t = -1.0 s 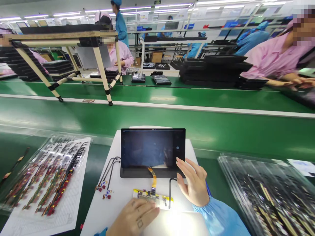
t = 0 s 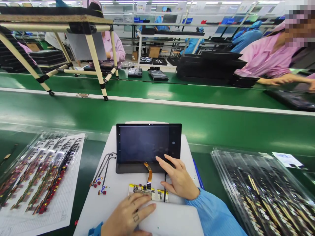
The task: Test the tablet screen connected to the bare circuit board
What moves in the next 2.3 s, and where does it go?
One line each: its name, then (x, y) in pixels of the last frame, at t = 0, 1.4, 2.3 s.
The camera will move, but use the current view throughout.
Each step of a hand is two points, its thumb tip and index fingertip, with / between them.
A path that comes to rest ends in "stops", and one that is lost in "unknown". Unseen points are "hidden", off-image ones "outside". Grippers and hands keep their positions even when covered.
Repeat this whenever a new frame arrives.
white foam block: (170, 220) (171, 219) outside
left hand: (152, 232)/(154, 206) outside/(154, 206) outside/(166, 217)
right hand: (161, 178)/(159, 159) (170, 175)/(171, 160) outside/(173, 209)

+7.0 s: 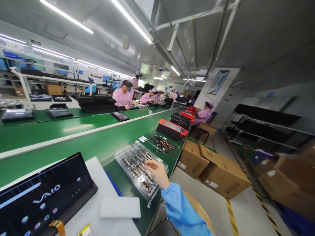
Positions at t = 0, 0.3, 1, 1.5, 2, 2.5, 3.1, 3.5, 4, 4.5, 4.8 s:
white foam block: (120, 207) (120, 207) (120, 207) (120, 207) (120, 207) (142, 220) outside outside outside stops
black flex cable with small module: (145, 162) (142, 176) outside outside outside outside stops
right hand: (143, 164)/(143, 159) (145, 190)/(141, 185) outside outside outside outside/(113, 234) outside unknown

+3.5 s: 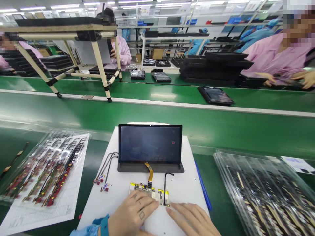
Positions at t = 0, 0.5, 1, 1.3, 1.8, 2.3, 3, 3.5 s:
white foam block: (167, 223) (178, 223) (180, 223) (181, 225) (178, 225) (179, 222) (162, 221) (160, 221)
left hand: outside/(160, 202) (150, 234)/(161, 200) (148, 222)/(159, 201) (148, 221)/(159, 202) (148, 221)/(159, 200) (151, 229)/(163, 200) (147, 222)/(155, 208) (120, 148)/(113, 135)

